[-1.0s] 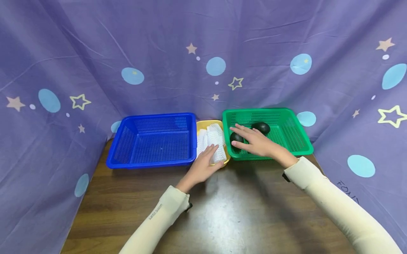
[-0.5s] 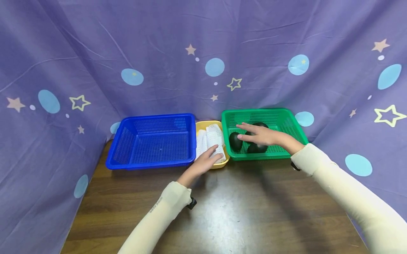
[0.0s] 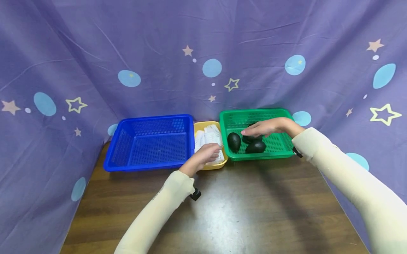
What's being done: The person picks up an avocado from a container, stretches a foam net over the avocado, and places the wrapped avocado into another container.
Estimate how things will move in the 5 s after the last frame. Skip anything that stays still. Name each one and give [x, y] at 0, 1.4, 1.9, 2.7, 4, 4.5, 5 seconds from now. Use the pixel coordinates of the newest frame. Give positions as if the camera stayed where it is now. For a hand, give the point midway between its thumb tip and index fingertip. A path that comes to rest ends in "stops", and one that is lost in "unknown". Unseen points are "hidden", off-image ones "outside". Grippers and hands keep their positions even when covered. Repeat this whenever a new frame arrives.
dark green avocado: [234, 142] [234, 142] [234, 142] [232, 140] [235, 131] [236, 134] [236, 151]
right hand: [238, 133] [230, 129] [229, 134] [227, 137] [229, 128] [230, 132] [229, 150]

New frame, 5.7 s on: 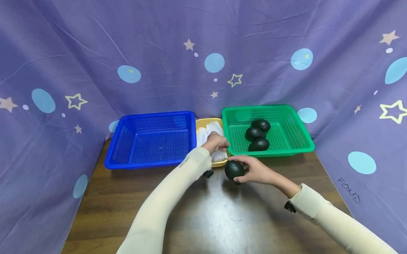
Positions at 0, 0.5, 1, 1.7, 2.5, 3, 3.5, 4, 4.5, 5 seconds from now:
dark green avocado: [234, 171] [229, 180] [225, 184] [223, 187] stops
white foam net sleeve: [216, 133] [216, 133] [216, 133] [216, 133] [216, 133] [216, 147] [216, 149] [213, 151] [207, 153] [205, 154]
left hand: [222, 144] [222, 144] [222, 145] [206, 138] [205, 144] [205, 147] [205, 146] [203, 145] [202, 147] [199, 148]
right hand: [227, 169] [222, 180] [218, 184] stops

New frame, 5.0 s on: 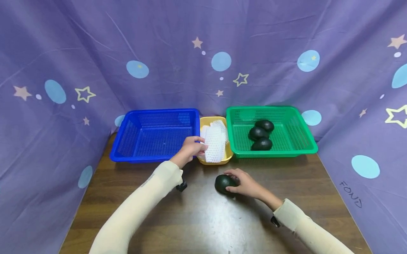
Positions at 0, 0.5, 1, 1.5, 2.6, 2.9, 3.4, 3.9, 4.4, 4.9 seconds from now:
white foam net sleeve: [214, 147] [209, 151] [206, 157] [206, 171] [199, 170] [200, 171] [200, 178] [203, 174] [205, 170] [207, 171]
left hand: [203, 145] [199, 153] [198, 159] [197, 172] [192, 175] [194, 173] [201, 176] [197, 174] [193, 170] [201, 172]
right hand: [221, 181] [220, 180] [218, 178] [216, 173] [198, 184] [198, 183] [201, 178] [207, 173] [214, 172] [207, 170]

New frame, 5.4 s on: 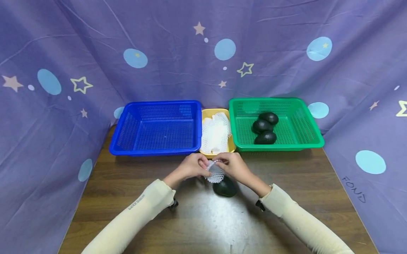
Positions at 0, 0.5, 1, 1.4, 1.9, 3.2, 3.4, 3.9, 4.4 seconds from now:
dark green avocado: [225, 187] [225, 187] [225, 187] [225, 187] [225, 187] [227, 187] [228, 184] [230, 171] [222, 174]
white foam net sleeve: [215, 172] [206, 164] [205, 174] [207, 178] [206, 176] [208, 175] [209, 175] [209, 175] [205, 176]
left hand: [204, 171] [193, 161] [197, 172] [203, 171] stops
right hand: [210, 162] [210, 162] [209, 168] [209, 170] [207, 170] [217, 184] [219, 182] [222, 169] [214, 175]

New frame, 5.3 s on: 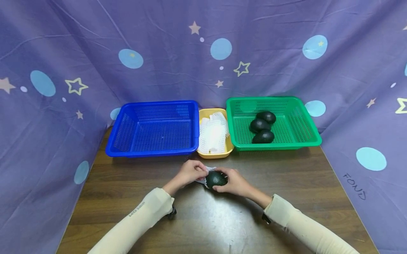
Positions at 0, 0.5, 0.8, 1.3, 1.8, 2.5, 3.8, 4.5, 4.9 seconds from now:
dark green avocado: [216, 180] [217, 179] [217, 177] [218, 176] [219, 175] [219, 174] [217, 173] [214, 171] [214, 171]
white foam net sleeve: [203, 179] [200, 172] [200, 173] [200, 170] [201, 169] [204, 165] stops
left hand: [203, 174] [204, 176] [206, 177] [210, 177] [212, 176] [208, 175] stops
right hand: [208, 179] [209, 178] [209, 177] [209, 176] [212, 176] [213, 174] [216, 174] [214, 172] [214, 171]

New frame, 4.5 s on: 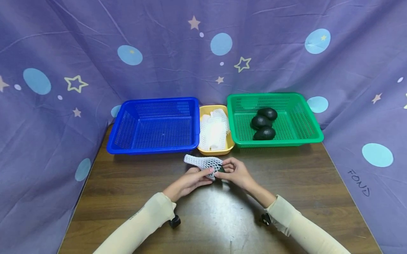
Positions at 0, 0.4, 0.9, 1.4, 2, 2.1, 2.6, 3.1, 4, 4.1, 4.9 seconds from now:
dark green avocado: [214, 169] [214, 169] [214, 169] [216, 169] [216, 172] [216, 172] [215, 165] [215, 165] [216, 151] stops
white foam net sleeve: [205, 164] [205, 165] [206, 164] [207, 163] [211, 163] [211, 163] [213, 158] [213, 158] [216, 146] stops
left hand: [208, 170] [206, 171] [207, 171] [209, 171] [209, 174] [209, 173] [210, 168] [210, 168] [211, 156] stops
right hand: [214, 169] [215, 169] [213, 169] [215, 170] [213, 172] [213, 172] [214, 168] [215, 168] [219, 157] stops

